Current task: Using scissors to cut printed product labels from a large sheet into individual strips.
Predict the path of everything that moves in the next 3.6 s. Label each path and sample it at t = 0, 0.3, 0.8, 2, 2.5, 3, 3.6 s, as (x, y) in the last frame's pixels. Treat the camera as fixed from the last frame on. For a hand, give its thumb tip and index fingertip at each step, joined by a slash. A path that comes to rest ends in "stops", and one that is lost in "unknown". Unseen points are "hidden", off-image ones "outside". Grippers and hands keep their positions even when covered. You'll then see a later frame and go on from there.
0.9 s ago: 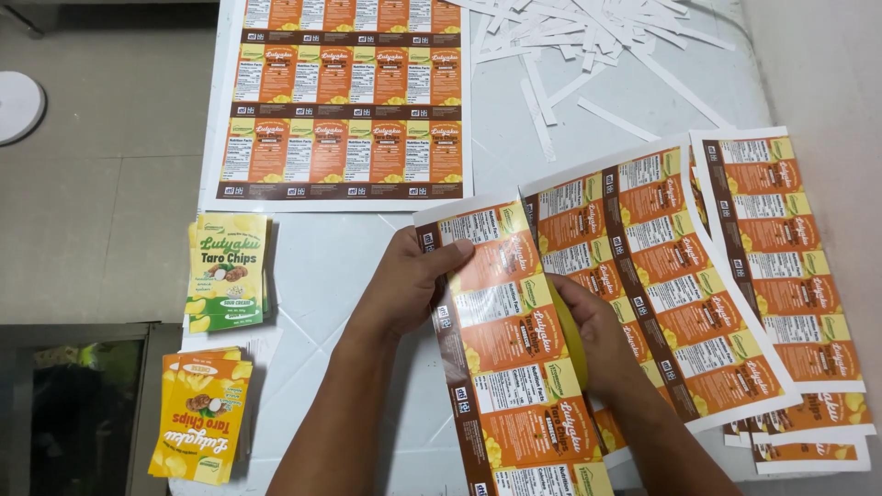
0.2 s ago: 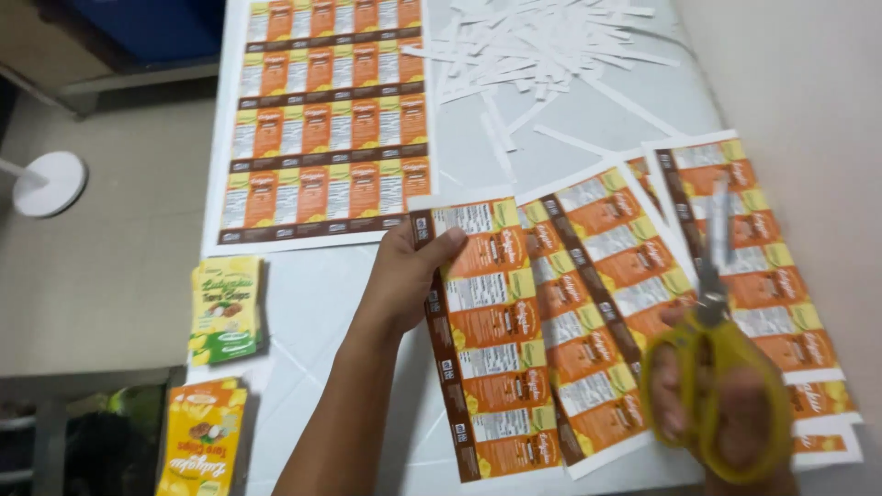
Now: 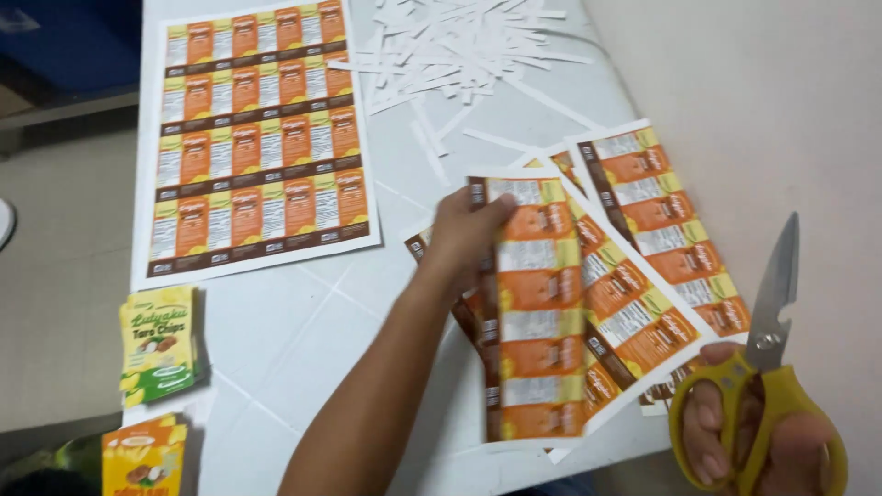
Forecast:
yellow-handled scissors: (761, 361) (794, 399) (661, 343) (479, 394) (467, 383) stops
single-column orange label strip: (531, 306) (667, 278) (674, 261) stops
two-column orange label sheet: (595, 317) (595, 317) (545, 286) (225, 238) (208, 252) stops
left hand: (510, 201)/(510, 199) (619, 209)/(580, 201) (477, 281)/(453, 272) (298, 217)/(306, 206) stops
right hand: (805, 423)/(709, 346) (831, 460)/(746, 387) (659, 356)/(636, 369) (487, 441)/(467, 399) (469, 430)/(458, 390) stops

